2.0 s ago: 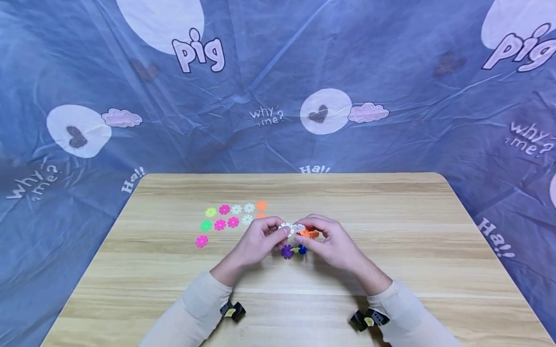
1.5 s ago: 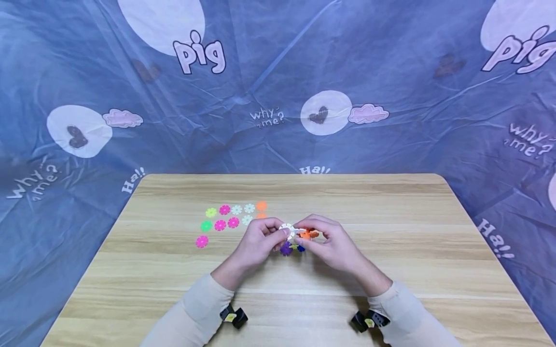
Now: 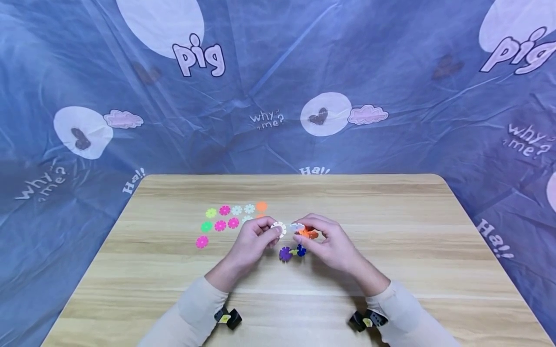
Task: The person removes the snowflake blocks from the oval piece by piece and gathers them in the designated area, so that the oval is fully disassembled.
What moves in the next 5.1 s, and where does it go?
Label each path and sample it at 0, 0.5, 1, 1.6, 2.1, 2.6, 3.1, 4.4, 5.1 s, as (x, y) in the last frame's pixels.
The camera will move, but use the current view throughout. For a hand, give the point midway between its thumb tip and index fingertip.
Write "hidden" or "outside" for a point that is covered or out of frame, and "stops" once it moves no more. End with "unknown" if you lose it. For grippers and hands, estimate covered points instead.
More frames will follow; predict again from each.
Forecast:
white snowflake block: (279, 229) (272, 228) (263, 230) (245, 231) (234, 231) (227, 235) (222, 238) (218, 243) (218, 243)
left hand: (286, 234) (277, 233) (268, 234) (248, 235) (237, 234) (228, 238) (221, 240) (216, 241) (222, 237)

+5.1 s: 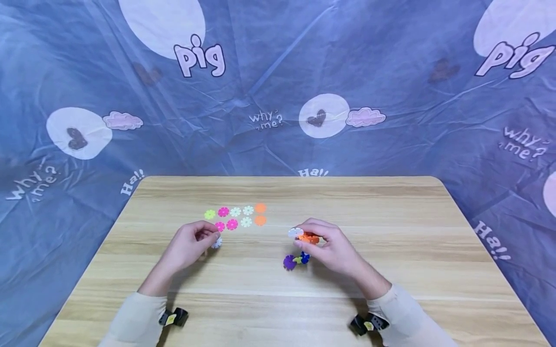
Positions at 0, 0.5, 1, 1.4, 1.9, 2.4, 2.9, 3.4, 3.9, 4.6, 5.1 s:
white snowflake block: (295, 232) (295, 232) (294, 232) (294, 231) (293, 232) (292, 232) (292, 232) (291, 231) (289, 232) (290, 235) (283, 229)
orange snowflake block: (304, 238) (304, 238) (303, 238) (303, 237) (302, 237) (301, 237) (300, 237) (300, 237) (299, 238) (299, 239) (293, 232)
orange snowflake block: (314, 239) (313, 239) (312, 239) (312, 239) (312, 239) (311, 239) (311, 239) (309, 238) (309, 239) (310, 240) (304, 233)
left hand: (221, 237) (226, 234) (230, 234) (237, 233) (242, 233) (252, 233) (264, 233) (275, 236) (284, 239) (290, 241) (283, 235)

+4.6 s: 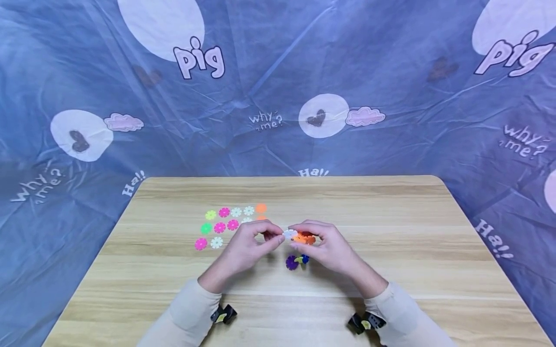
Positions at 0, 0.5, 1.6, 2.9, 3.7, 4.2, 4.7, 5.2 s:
white snowflake block: (290, 234) (283, 229) (280, 230) (271, 227) (256, 227) (245, 230) (237, 237) (233, 239)
left hand: (290, 241) (283, 234) (288, 237) (278, 233) (259, 229) (244, 233) (236, 239) (233, 242)

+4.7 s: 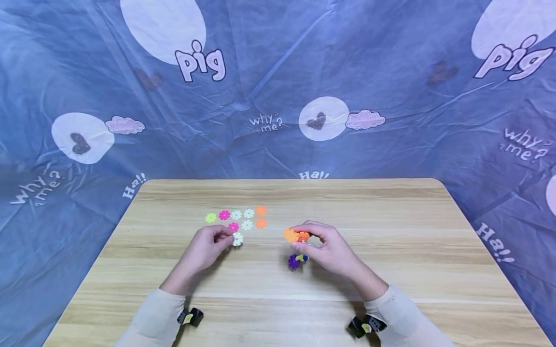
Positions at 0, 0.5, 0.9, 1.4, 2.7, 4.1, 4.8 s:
left hand: (236, 241) (233, 245) (230, 244) (233, 239) (265, 237) (284, 242) (280, 242)

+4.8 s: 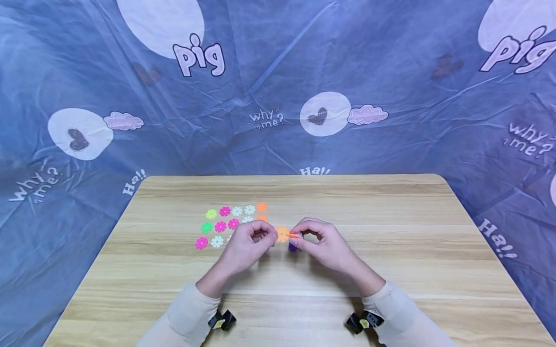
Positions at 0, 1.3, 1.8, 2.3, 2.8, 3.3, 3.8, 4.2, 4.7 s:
orange snowflake block: (282, 234) (274, 234) (269, 234) (260, 233) (254, 234) stops
left hand: (281, 239) (282, 241) (273, 239) (263, 239) (257, 237) (256, 239) (251, 236) (249, 235) (256, 233)

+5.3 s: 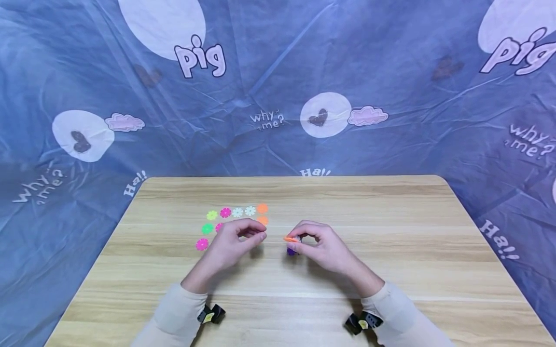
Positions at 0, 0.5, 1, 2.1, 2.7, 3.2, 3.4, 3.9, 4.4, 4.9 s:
multicolored snowflake block chain: (293, 249) (292, 250) (291, 249) (296, 240) stops
orange snowflake block: (291, 239) (288, 240) (285, 237) (274, 233) (273, 235) (272, 233) stops
left hand: (270, 236) (286, 243) (285, 241) (283, 240) (281, 242) (281, 240) (279, 238) (275, 234) stops

